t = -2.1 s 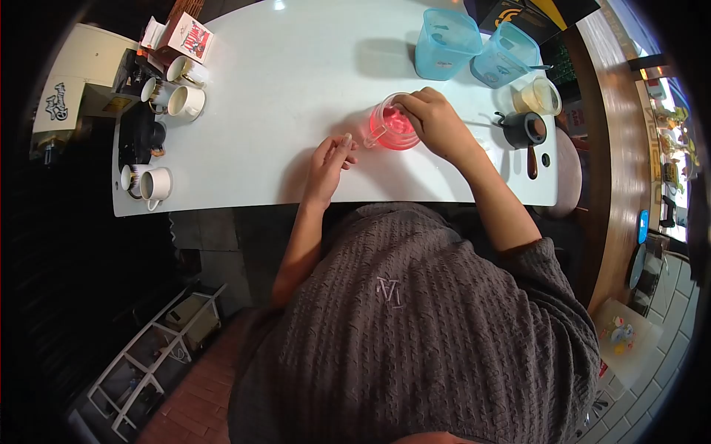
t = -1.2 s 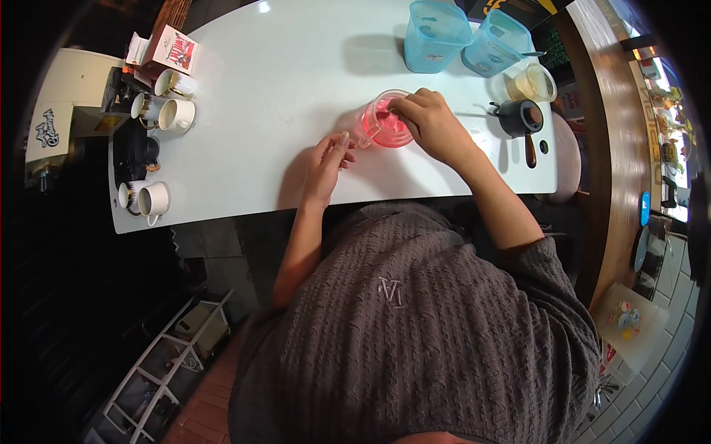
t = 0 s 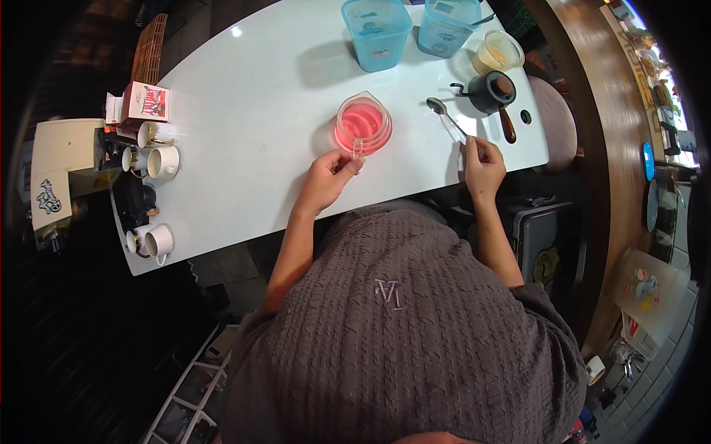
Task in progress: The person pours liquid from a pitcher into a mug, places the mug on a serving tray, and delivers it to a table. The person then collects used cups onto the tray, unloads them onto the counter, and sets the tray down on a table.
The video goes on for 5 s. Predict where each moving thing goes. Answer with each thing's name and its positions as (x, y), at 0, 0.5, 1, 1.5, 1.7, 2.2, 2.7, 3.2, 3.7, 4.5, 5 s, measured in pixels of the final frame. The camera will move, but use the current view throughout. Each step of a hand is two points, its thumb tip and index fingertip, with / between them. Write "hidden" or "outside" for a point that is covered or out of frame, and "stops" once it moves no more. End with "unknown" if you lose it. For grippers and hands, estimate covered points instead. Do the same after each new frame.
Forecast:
clear glass pitcher: (362, 124) (368, 123) (366, 123) (363, 124) (368, 123) (375, 122) (379, 116) (358, 120) (365, 135) (310, 151) (224, 167)
left hand: (361, 161)/(360, 163) (366, 170)/(362, 161) (308, 176)/(309, 172) (296, 173)/(300, 170) (294, 175)/(299, 172) (294, 172)/(299, 170) (287, 181)/(294, 178) (284, 200)/(290, 195) (305, 229)/(310, 223) (251, 242)/(259, 236) (155, 211)/(157, 222)
right hand: (474, 140)/(474, 138) (464, 143)/(469, 139) (464, 143)/(469, 137) (374, 161)/(389, 156) (394, 148)/(406, 152) (392, 128)/(399, 107) (399, 94)/(395, 79) (374, 91)/(357, 69) (382, 112)/(369, 83) (304, 127)/(293, 119) (207, 150)/(205, 133)

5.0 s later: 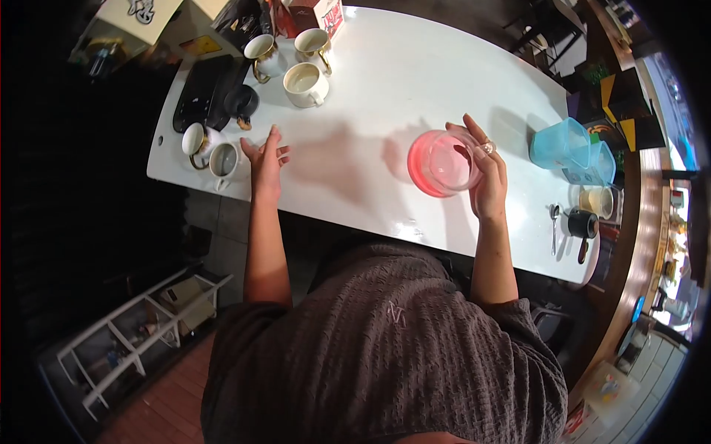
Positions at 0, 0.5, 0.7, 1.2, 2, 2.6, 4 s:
clear glass pitcher: (443, 163) (463, 173) (475, 171) (511, 177) (548, 161) (554, 140) (559, 164)
black mug: (241, 102) (241, 102) (242, 104) (281, 133) (420, 182) (472, 180) (497, 189)
left hand: (278, 129)/(248, 140) (240, 112)/(252, 117) (242, 114)/(257, 119) (282, 150)/(297, 160) (390, 197)/(399, 210) (443, 171)/(436, 197) (469, 187)/(467, 209)
right hand: (476, 149)/(461, 124) (500, 166)/(494, 141) (510, 166)/(503, 138) (543, 173)/(533, 145) (581, 154)/(572, 125) (590, 138)/(578, 102) (590, 182)/(589, 117)

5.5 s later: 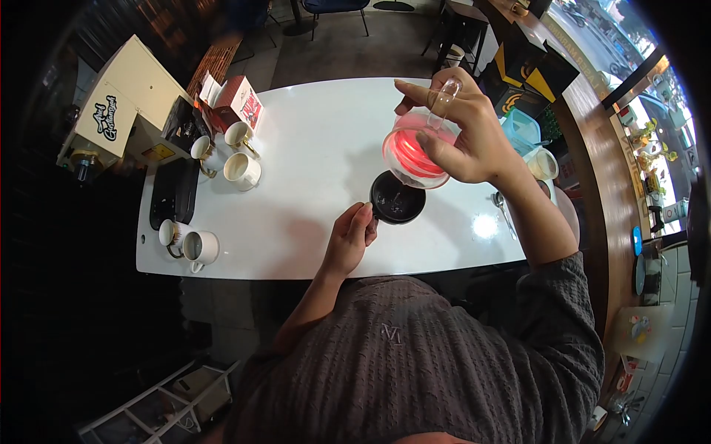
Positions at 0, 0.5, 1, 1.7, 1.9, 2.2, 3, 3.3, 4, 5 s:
clear glass pitcher: (420, 148) (416, 144) (425, 142) (439, 147) (443, 150) (445, 152) (436, 154) (439, 150) (456, 150) (455, 161)
black mug: (398, 196) (390, 191) (398, 191) (413, 195) (415, 197) (415, 201) (410, 204) (410, 198) (423, 198) (423, 204)
left hand: (366, 204)/(369, 228) (359, 199)/(369, 218) (366, 201)/(377, 219) (379, 204)/(389, 223) (386, 207)/(389, 229) (381, 207)/(389, 230) (376, 208)/(385, 232) (377, 205)/(380, 230) (391, 202)/(388, 229) (393, 213)/(397, 237)
right hand: (432, 143)/(415, 120) (430, 138)/(421, 117) (441, 138)/(424, 113) (452, 141)/(429, 113) (453, 142)/(424, 86) (459, 148)/(435, 118) (442, 148)/(415, 89) (443, 142)/(420, 81) (459, 143)/(438, 83) (462, 158)/(432, 97)

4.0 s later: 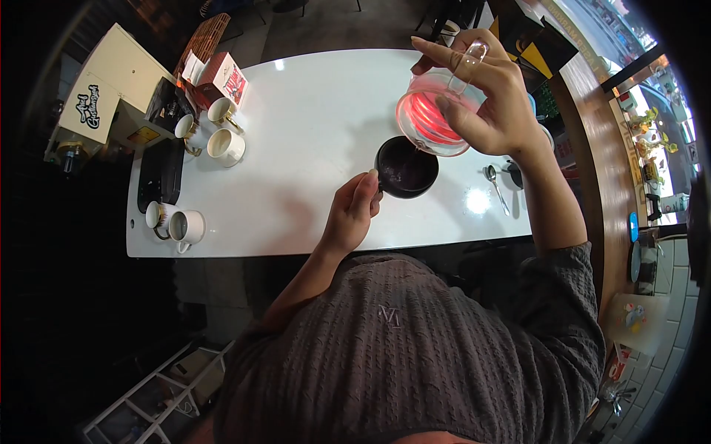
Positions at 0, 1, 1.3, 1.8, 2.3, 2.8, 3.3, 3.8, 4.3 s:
clear glass pitcher: (438, 112) (437, 124) (430, 124) (414, 116) (403, 111) (414, 114) (436, 118) (464, 123) (472, 121)
black mug: (407, 166) (406, 173) (402, 173) (391, 169) (387, 164) (395, 165) (408, 166) (428, 169) (433, 168)
left hand: (371, 171)/(370, 199) (373, 182)/(379, 208) (367, 182)/(377, 206) (359, 178)/(367, 202) (353, 170)/(354, 197) (361, 172)/(356, 195) (375, 169)/(372, 195) (394, 172)/(391, 197) (400, 172)/(395, 198)
right hand: (441, 104)/(417, 41) (445, 120)/(410, 56) (439, 119)/(402, 54) (421, 111)/(385, 47) (409, 104)/(378, 44) (419, 106)/(393, 51) (439, 110)/(424, 53) (469, 116)/(451, 56) (477, 118)/(459, 61)

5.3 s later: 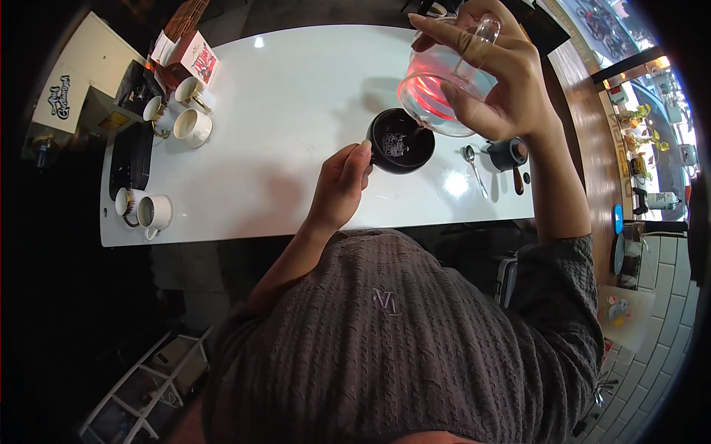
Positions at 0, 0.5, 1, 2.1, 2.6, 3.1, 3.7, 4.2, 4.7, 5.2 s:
clear glass pitcher: (447, 81) (448, 82) (444, 85) (400, 89) (386, 84) (386, 87) (432, 101) (429, 165) (417, 168) (417, 168)
black mug: (401, 141) (401, 142) (398, 143) (381, 149) (371, 147) (378, 149) (365, 151) (329, 154) (322, 143) (323, 138)
left hand: (367, 145)/(358, 172) (367, 146)/(360, 172) (362, 148)/(357, 175) (341, 154)/(337, 178) (329, 154)/(327, 174) (339, 151)/(335, 178) (328, 161)/(334, 182) (305, 168)/(316, 181) (301, 155)/(303, 172) (300, 149)/(300, 166)
right hand: (450, 87)/(428, 23) (451, 88)/(428, 23) (441, 95)/(418, 28) (396, 120)/(360, 63) (374, 116)/(337, 76) (383, 115)/(335, 89) (447, 112)/(459, 54) (453, 160)/(455, 141) (441, 162)/(442, 145) (455, 174)/(447, 161)

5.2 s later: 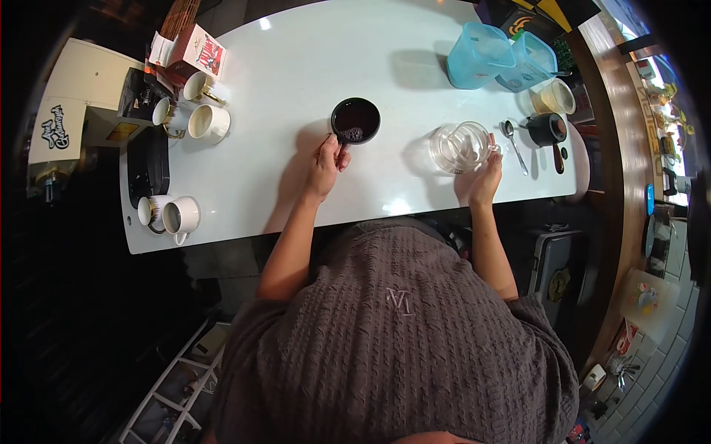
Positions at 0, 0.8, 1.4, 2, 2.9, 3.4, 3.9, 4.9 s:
black mug: (355, 121) (355, 124) (365, 119) (362, 111) (359, 106) (352, 110) stops
round dark serving tray: hidden hidden hidden hidden hidden (324, 411) (324, 411) (308, 417)
left hand: (333, 136)/(334, 154) (329, 136)/(330, 152) (335, 128)/(339, 141) (334, 117)/(340, 125) (304, 158)/(313, 157) (298, 306)/(313, 301) (334, 433)/(338, 426) outside
right hand: (498, 154)/(488, 139) (357, 155)/(376, 99) (356, 146)/(371, 99) (354, 136)/(370, 94) (351, 131)/(381, 84) (352, 196)/(361, 163) (293, 372)/(284, 365) (285, 400)/(288, 394)

